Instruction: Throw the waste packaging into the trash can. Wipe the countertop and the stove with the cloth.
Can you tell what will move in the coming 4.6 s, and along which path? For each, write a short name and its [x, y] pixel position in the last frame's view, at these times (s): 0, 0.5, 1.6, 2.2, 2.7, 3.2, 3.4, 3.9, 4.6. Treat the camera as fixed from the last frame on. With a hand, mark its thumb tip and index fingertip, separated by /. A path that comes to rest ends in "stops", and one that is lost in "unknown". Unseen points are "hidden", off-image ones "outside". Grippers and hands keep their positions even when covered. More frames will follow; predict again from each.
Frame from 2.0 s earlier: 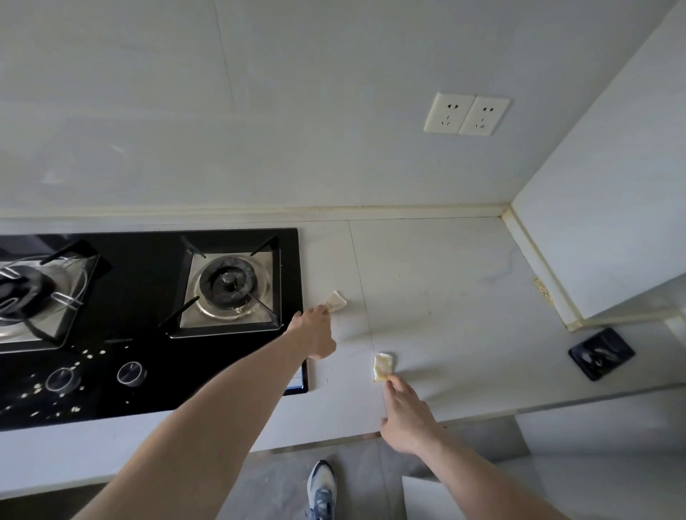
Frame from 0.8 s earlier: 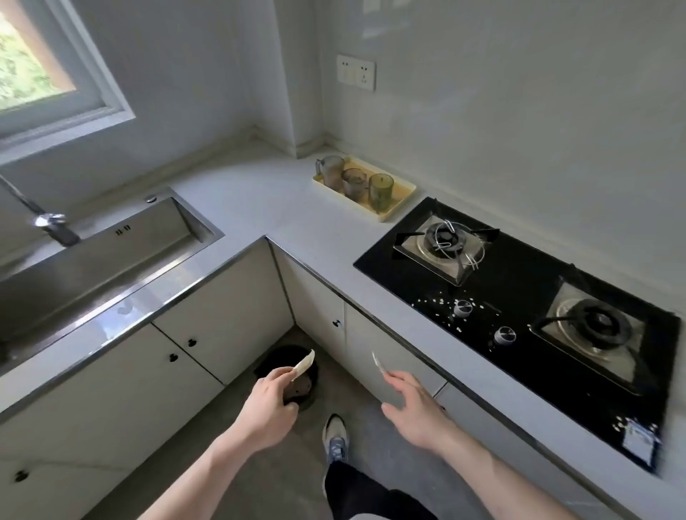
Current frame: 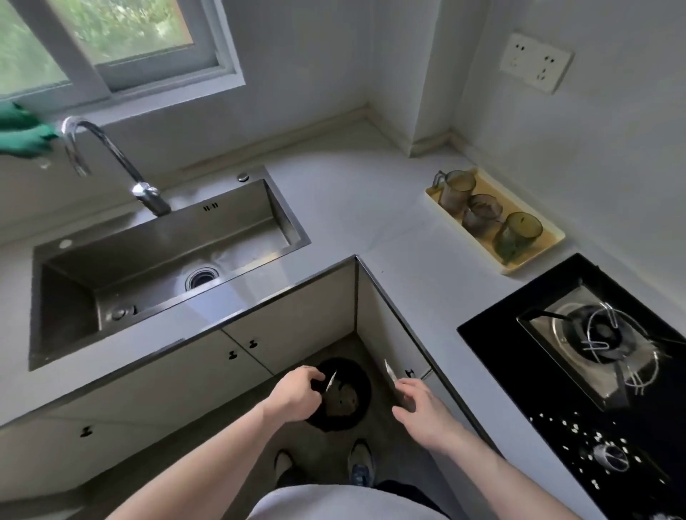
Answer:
small white packet: [390, 372] [336, 354] hidden hidden hidden hidden hidden hidden hidden
green cloth: [24, 133] [24, 133] [24, 133] [24, 133] [24, 133] [24, 133] [13, 141] [29, 136] [113, 284]
left hand: [309, 396]/[323, 378] [246, 397]/[264, 375] [234, 382]/[251, 358] [150, 346]/[172, 328] [34, 293]/[53, 270] outside outside outside [17, 253]/[40, 225]
right hand: [396, 405]/[397, 382] [342, 380]/[345, 362] [316, 377]/[310, 356] [223, 340]/[221, 317] [117, 283]/[116, 250] [73, 233]/[76, 201] [60, 224]/[67, 192] [38, 220]/[38, 191] [18, 283]/[49, 237]

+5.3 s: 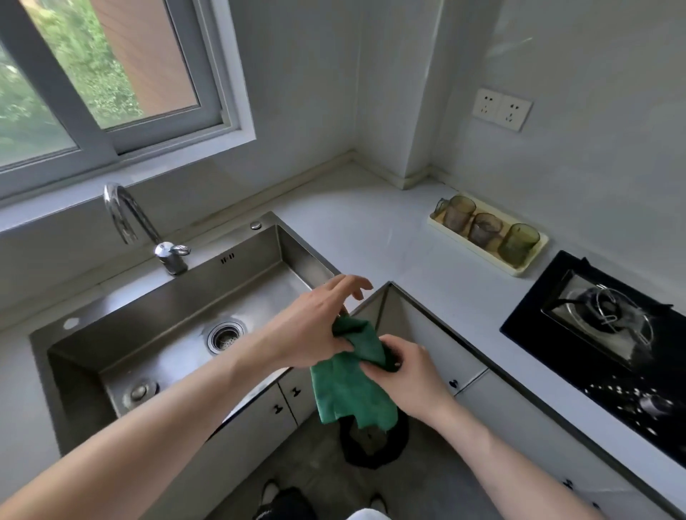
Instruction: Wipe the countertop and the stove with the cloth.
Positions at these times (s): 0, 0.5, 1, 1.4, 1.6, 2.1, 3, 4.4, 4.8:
green cloth: [353, 377] [442, 406] [431, 421] [449, 397] [457, 394] [465, 394] [458, 416] [420, 427] [414, 425]
black lined trash can: [374, 435] [374, 435] [374, 435] [374, 435] [374, 435] [374, 435] [374, 435] [370, 443] [345, 482]
left hand: [352, 343]/[371, 287] [348, 394]/[354, 380] [391, 403]/[391, 395] [439, 365]/[435, 358] [438, 350]/[449, 340] [460, 341]/[465, 339] [456, 348]/[447, 354] [342, 445]/[343, 446] [303, 508]/[306, 508]
right hand: [363, 362]/[368, 359] [443, 395]/[445, 394] [437, 397]/[436, 402] [453, 371]/[448, 372] [468, 369]/[460, 369] [483, 377]/[468, 369] [465, 396]/[464, 390] [428, 430]/[427, 426] [420, 416]/[419, 413]

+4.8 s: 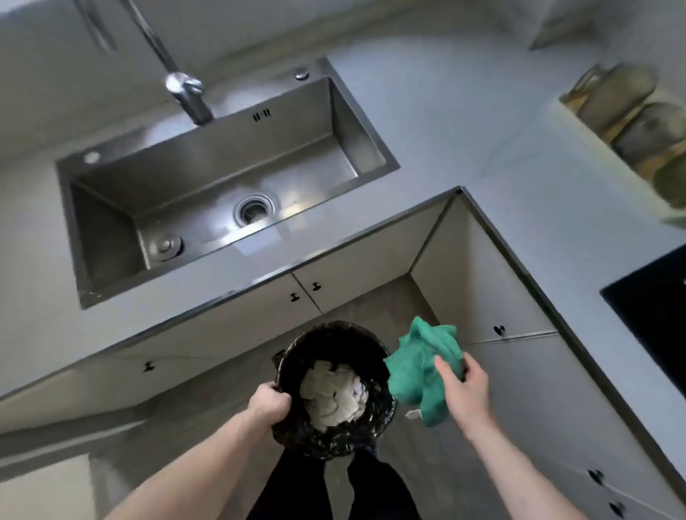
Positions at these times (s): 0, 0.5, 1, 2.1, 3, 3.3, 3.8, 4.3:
green cloth: [423, 368] [301, 330] [173, 287] [139, 296] [74, 286] [74, 317] [7, 377] [2, 285]
black lined trash can: [332, 390] [252, 410] [169, 428] [123, 435] [114, 440] [110, 442] [95, 447] [100, 447]
left hand: [284, 400]/[289, 399] [181, 467]/[186, 458] [91, 486]/[102, 482] [38, 503]/[56, 487] [25, 504]/[47, 486] [19, 509]/[44, 492] [8, 512]/[21, 498] outside/[24, 502]
right hand: [435, 360]/[434, 356] [314, 312]/[308, 310] [168, 257]/[166, 266] [105, 326]/[122, 283] [56, 297]/[50, 296] [71, 347]/[46, 334] [20, 389]/outside [4, 274]/outside

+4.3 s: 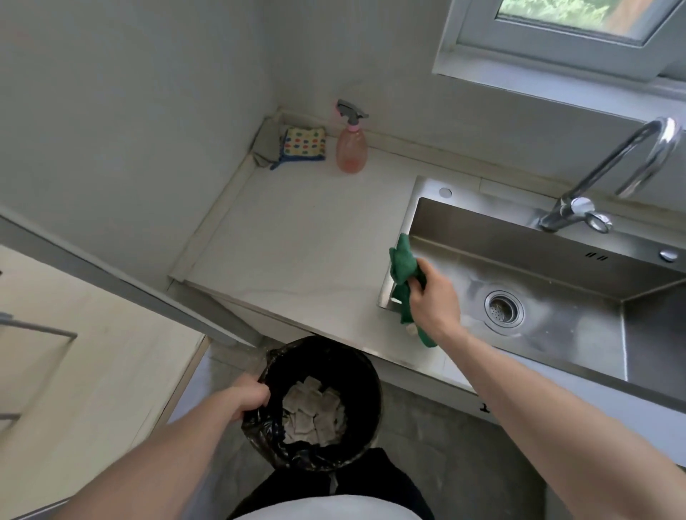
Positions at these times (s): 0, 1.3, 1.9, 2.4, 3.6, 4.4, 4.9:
green cloth: [407, 285] [328, 328] [338, 241] [323, 240] [360, 193] [332, 177] [299, 229]
black lined trash can: [314, 403] [280, 390] [275, 386] [269, 385] [253, 372] [252, 371] [252, 377]
left hand: [259, 409]/[263, 400] [233, 375]/[242, 371] [225, 371]/[236, 368] [222, 364]/[235, 363] [207, 355]/[224, 350] [206, 351]/[221, 353] [203, 355]/[219, 354]
right hand: [414, 280]/[408, 273] [310, 345]/[296, 327] [342, 229]/[338, 228] [302, 251]/[301, 231] [364, 192]/[353, 174] [320, 179]/[314, 166] [286, 243]/[271, 230]

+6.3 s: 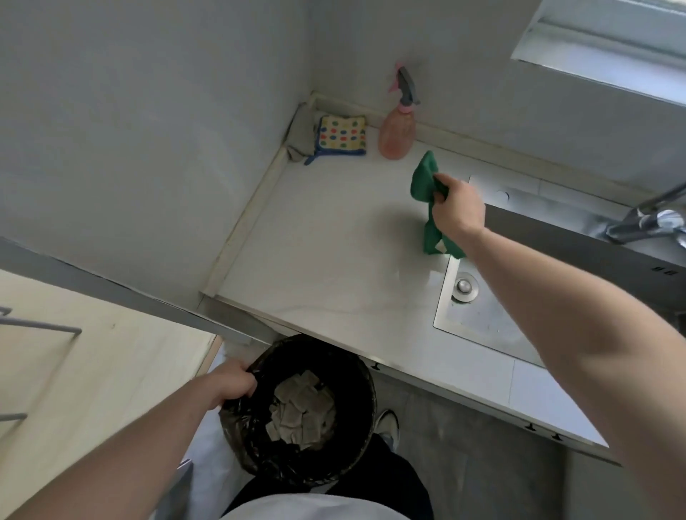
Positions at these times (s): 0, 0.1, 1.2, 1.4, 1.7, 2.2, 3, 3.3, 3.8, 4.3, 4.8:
green cloth: [433, 204] [431, 185] [417, 219] [399, 253] [370, 321] [349, 322] [362, 187] [354, 177] [313, 245] [313, 350] [382, 270]
black lined trash can: [300, 411] [299, 409] [308, 407] [308, 406] [308, 409] [306, 410] [287, 397] [288, 396] [286, 399] [297, 409] [299, 408]
left hand: [243, 394]/[256, 390] [244, 394]/[255, 390] [253, 394]/[263, 393] [254, 392]/[262, 393] [254, 394]/[263, 394] [249, 398]/[263, 394] [234, 385]/[245, 386] [235, 388]/[246, 387] [231, 385]/[244, 384] [237, 406]/[247, 404] [241, 408]/[251, 405]
right hand: [443, 200]/[430, 178] [447, 190]/[430, 168] [401, 234]/[390, 212] [383, 264]/[371, 246] [359, 340]/[339, 314] [370, 314]/[349, 293] [360, 181]/[355, 171] [338, 184]/[336, 167] [301, 257]/[284, 243] [311, 356]/[287, 347] [399, 274]/[385, 252]

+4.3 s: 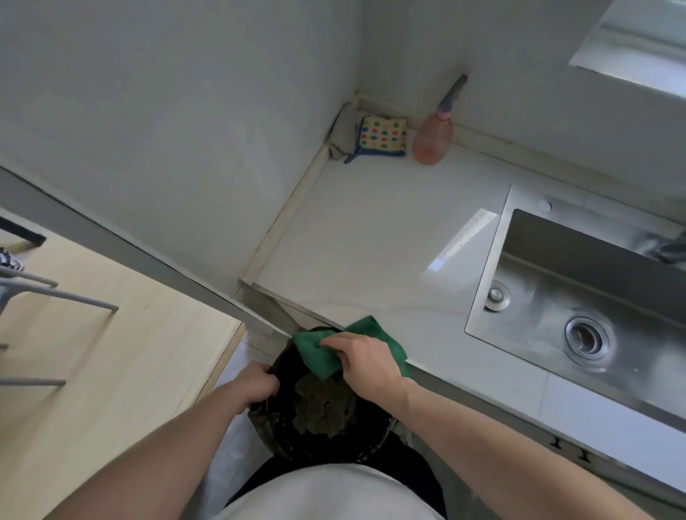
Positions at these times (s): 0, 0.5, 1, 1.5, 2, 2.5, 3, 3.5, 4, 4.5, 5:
green cloth: [345, 345] [421, 272] [409, 324] [396, 353] [468, 338] [450, 360] [399, 399] [545, 380] [629, 426] outside outside
black lined trash can: [324, 401] [326, 401] [326, 397] [334, 404] [346, 415] [349, 416] [367, 425] [396, 441] [477, 490] outside outside
left hand: [268, 392]/[276, 391] [272, 394]/[281, 392] [271, 394]/[281, 391] [279, 398]/[289, 392] [292, 400]/[306, 398] [294, 400]/[306, 400] [318, 402]/[329, 405] [341, 421]/[353, 425] [420, 486]/[433, 485] [471, 515]/[482, 511] outside
right hand: [343, 351]/[321, 340] [437, 277]/[425, 255] [395, 335]/[383, 316] [412, 364]/[405, 339] [434, 338]/[444, 321] [407, 361]/[427, 331] [417, 411]/[403, 391] [543, 385]/[529, 358] [596, 431]/[584, 404] outside/[673, 432] [672, 481]/[649, 451]

